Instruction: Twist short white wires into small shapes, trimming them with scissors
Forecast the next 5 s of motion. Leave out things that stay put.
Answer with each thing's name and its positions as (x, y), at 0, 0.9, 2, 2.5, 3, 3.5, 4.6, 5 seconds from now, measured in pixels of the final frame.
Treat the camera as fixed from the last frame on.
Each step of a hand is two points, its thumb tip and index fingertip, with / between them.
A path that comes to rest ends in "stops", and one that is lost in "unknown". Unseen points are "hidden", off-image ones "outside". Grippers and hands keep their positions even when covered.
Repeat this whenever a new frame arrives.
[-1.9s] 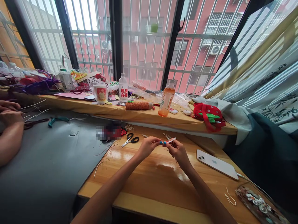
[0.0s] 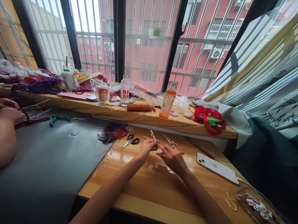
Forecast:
thin hook tool with orange handle: (171, 152) (172, 150) (175, 150) (176, 152) (174, 149) stops
short white knotted wire: (154, 137) (156, 135) (155, 135) (157, 135) (162, 137) (162, 138) (159, 138) (159, 140)
left hand: (159, 140)/(160, 144) (158, 139)/(162, 143) (157, 138)/(159, 144) (159, 139)/(160, 147) (162, 142)/(164, 147) (164, 144)/(166, 146) (162, 144)/(164, 147) (160, 140)/(163, 146)
right hand: (161, 151)/(160, 143) (167, 148)/(162, 144) (169, 148)/(160, 140) (167, 150)/(161, 143) (167, 150)/(163, 148) (168, 147)/(166, 151) (166, 150)/(165, 147) (169, 150)/(164, 149)

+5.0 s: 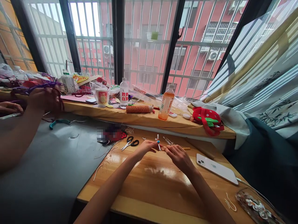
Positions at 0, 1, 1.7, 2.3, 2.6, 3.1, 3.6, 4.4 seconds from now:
thin hook tool with orange handle: (174, 149) (171, 152) (170, 155) (169, 153) (171, 154) (170, 152) stops
short white knotted wire: (158, 142) (155, 147) (155, 148) (155, 148) (155, 148) (156, 146) (157, 146) (156, 149)
left hand: (159, 142)/(162, 148) (156, 140)/(159, 142) (155, 140)/(158, 141) (158, 142)/(160, 143) (158, 142)/(160, 142) (158, 141)/(161, 142) (159, 142)/(161, 143) (158, 146)/(160, 147)
right hand: (168, 152)/(164, 150) (163, 155)/(159, 154) (162, 156)/(159, 155) (163, 154)/(160, 153) (164, 154)/(161, 153) (164, 153)/(161, 151) stops

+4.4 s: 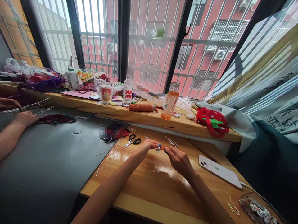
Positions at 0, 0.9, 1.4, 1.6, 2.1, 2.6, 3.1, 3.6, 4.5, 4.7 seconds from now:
thin hook tool with orange handle: (172, 151) (173, 153) (173, 151) (174, 152) (175, 153) (174, 154) (176, 151) (186, 148) (173, 151) (172, 149)
short white knotted wire: (158, 149) (158, 149) (160, 150) (161, 152) (163, 156) (163, 158) (166, 155) (160, 152) (165, 148) (159, 141)
left hand: (161, 145)/(163, 147) (162, 146)/(161, 148) (161, 148)/(161, 148) (161, 151)/(162, 151) (163, 154)/(164, 153) (163, 157)/(163, 157) (165, 154)/(166, 152) (162, 152)/(161, 151) (164, 147)/(164, 147) (157, 141)/(158, 140)
right hand: (167, 152)/(163, 148) (167, 152)/(164, 152) (165, 150)/(163, 148) (165, 151)/(162, 151) (167, 153)/(164, 153) (166, 155)/(163, 156) (169, 152)/(168, 154) (176, 148)/(177, 151) (165, 150)/(163, 152) (168, 149)/(165, 148)

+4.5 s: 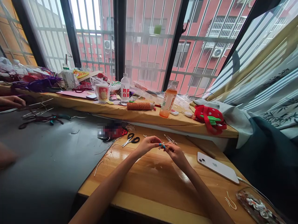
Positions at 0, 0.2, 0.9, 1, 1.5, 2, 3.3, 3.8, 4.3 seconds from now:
thin hook tool with orange handle: (171, 149) (170, 147) (191, 140) (191, 138) (176, 147) (174, 147) stops
short white knotted wire: (163, 146) (158, 139) (146, 141) (144, 142) (144, 142) (144, 142) hidden hidden hidden
short white knotted wire: hidden hidden hidden hidden (168, 138) (168, 144) (153, 138) stops
left hand: (162, 145)/(162, 144) (155, 139)/(156, 138) (148, 133)/(149, 130) (163, 146)/(163, 142) (162, 146)/(161, 147) (164, 147)/(167, 149) (156, 144)/(158, 146) stops
right hand: (164, 147)/(162, 150) (166, 146)/(163, 145) (188, 141)/(185, 138) (190, 139)/(187, 137) (172, 143)/(171, 145) (169, 143)/(167, 144) (169, 148)/(164, 146) stops

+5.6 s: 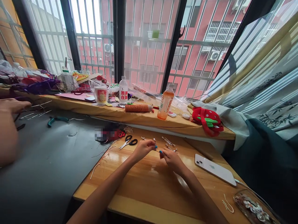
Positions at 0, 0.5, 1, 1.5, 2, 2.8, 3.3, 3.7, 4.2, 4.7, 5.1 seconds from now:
thin hook tool with orange handle: (164, 154) (168, 154) (168, 151) (167, 151) (168, 152) (168, 153) (166, 153) (168, 153) (171, 151) (171, 150) (173, 151)
short white knotted wire: (155, 144) (153, 142) (154, 141) (152, 139) (153, 139) (155, 144) (155, 148) (156, 144) (154, 142) (155, 142) (155, 147)
left hand: (157, 147)/(156, 149) (155, 146)/(155, 148) (157, 146)/(156, 149) (155, 144)/(154, 147) (155, 144)/(155, 146) (158, 148)/(156, 148) (158, 151)/(156, 151) (157, 148)/(156, 151) (157, 146)/(156, 149) (157, 145)/(156, 149) (151, 137)/(152, 147)
right hand: (161, 151)/(161, 158) (160, 154)/(160, 153) (162, 151)/(160, 151) (162, 151)/(161, 149) (160, 151)/(159, 149) (164, 150)/(163, 154) (166, 154)/(162, 156) (159, 155)/(161, 154) (161, 151)/(158, 146) (163, 151)/(159, 149) (165, 151)/(161, 149)

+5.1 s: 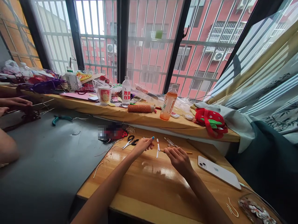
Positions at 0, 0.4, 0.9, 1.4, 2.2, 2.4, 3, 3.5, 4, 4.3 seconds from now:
thin hook tool with orange handle: (176, 152) (172, 153) (170, 156) (170, 153) stops
short white knotted wire: (158, 148) (155, 152) (154, 151) (154, 150) (154, 151) (155, 151) (155, 152) (155, 152) (152, 154) (153, 154)
left hand: (154, 138)/(154, 148) (155, 141)/(155, 145) (156, 141)/(157, 143) (155, 140)/(156, 142) (155, 140)/(157, 142) (156, 141)/(158, 143) (157, 141)/(158, 144) (158, 142)/(159, 144) stops
right hand: (168, 152)/(164, 150) (166, 154)/(161, 154) (162, 156)/(160, 152) (165, 153)/(161, 151) (164, 155)/(161, 150) (166, 154)/(161, 151) stops

